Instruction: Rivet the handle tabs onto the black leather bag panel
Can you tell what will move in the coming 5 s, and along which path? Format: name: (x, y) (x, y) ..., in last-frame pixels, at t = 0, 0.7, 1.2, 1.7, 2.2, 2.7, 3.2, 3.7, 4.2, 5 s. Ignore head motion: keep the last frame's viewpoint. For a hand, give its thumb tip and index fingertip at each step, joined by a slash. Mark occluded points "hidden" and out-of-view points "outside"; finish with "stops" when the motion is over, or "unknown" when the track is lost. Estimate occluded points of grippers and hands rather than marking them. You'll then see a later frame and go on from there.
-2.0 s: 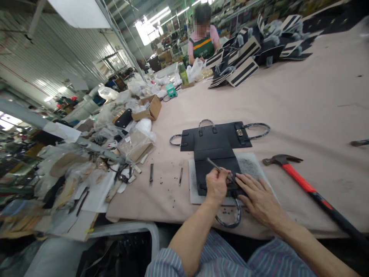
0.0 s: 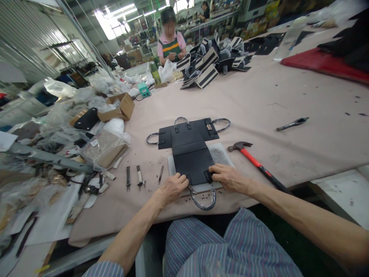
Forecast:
flat steel pronged punch: (128, 177) (128, 177) (128, 177) (128, 177) (128, 169) (131, 172) (167, 167) (181, 173) (184, 172) (188, 172)
left hand: (183, 184)/(185, 186) (183, 186)/(190, 184) (161, 175)/(163, 171) (142, 173)/(142, 174) (138, 174)/(135, 179) (139, 179)/(132, 180) (177, 173)/(174, 171) (191, 176)/(189, 174) (193, 176)/(191, 174) (195, 176)/(193, 173)
right hand: (217, 177)/(216, 182) (219, 179)/(209, 172) stops

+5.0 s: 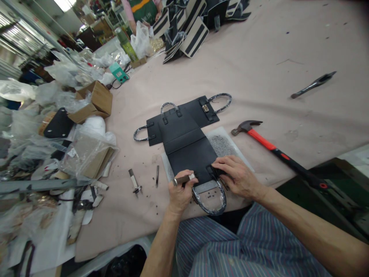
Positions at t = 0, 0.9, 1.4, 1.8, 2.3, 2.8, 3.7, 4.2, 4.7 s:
red and black claw hammer: (275, 151) (273, 151) (283, 144) (363, 156) (285, 173) (275, 148) (280, 153) stops
flat steel pronged punch: (184, 179) (192, 179) (189, 177) (188, 176) (191, 177) (189, 178) (187, 178) (198, 189) (179, 175)
right hand: (221, 174)/(211, 167) (271, 156)/(273, 153) (263, 163)/(268, 168) (299, 216)/(296, 204) (272, 209)/(281, 210) (270, 153)/(275, 159) (220, 168)/(208, 161) stops

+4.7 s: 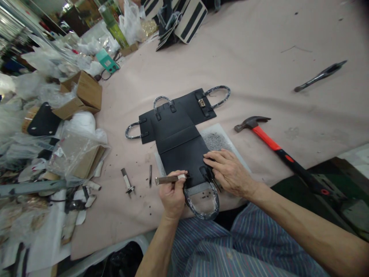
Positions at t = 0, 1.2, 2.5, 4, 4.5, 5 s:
red and black claw hammer: (278, 150) (278, 150) (278, 150) (286, 172) (270, 151) (273, 157)
flat steel pronged punch: (170, 179) (178, 184) (183, 195) (180, 191) (178, 195) (187, 189)
left hand: (185, 179)/(185, 176) (187, 178)/(186, 175) (192, 177)/(194, 174) (192, 176)/(195, 175) (192, 177)/(194, 175) (192, 175)/(194, 172)
right hand: (215, 169)/(203, 162) (213, 173)/(203, 162) (252, 160)/(246, 150) (282, 233)/(291, 230) (268, 153)/(275, 164) (202, 177)/(194, 166)

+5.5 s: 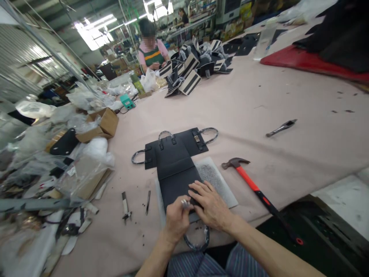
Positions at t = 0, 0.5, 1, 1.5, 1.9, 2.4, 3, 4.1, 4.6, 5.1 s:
red and black claw hammer: (257, 190) (257, 190) (257, 190) (257, 190) (257, 190) (257, 190) (257, 190) (256, 198) (217, 212) (242, 200)
flat steel pronged punch: (186, 204) (135, 201) (138, 207) stops
thin metal hole punch: (148, 202) (148, 202) (148, 202) (151, 197) (150, 200) (172, 201) (176, 201) (183, 204) (184, 201) (184, 199)
left hand: (185, 199)/(188, 199) (139, 208)/(139, 210) (153, 201)/(151, 204) (154, 203)/(151, 205) (153, 198)/(153, 201) (176, 199)/(179, 199) (180, 199)/(182, 199) (184, 204)/(188, 203) stops
right hand: (197, 205)/(188, 193) (196, 204)/(188, 194) (196, 205)/(188, 194) (195, 205)/(188, 194) (196, 204)/(187, 193) (195, 204)/(188, 193) (196, 204)/(189, 193) (241, 189)/(245, 193) (206, 217)/(217, 222) (215, 218)/(224, 222)

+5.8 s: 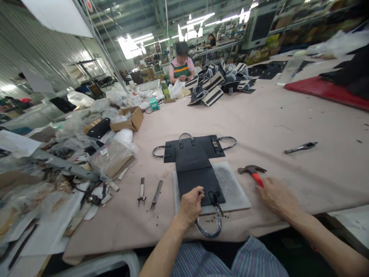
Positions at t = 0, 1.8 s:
thin metal hole punch: (201, 192) (166, 187)
left hand: (201, 194)/(205, 190) (176, 201)/(172, 202)

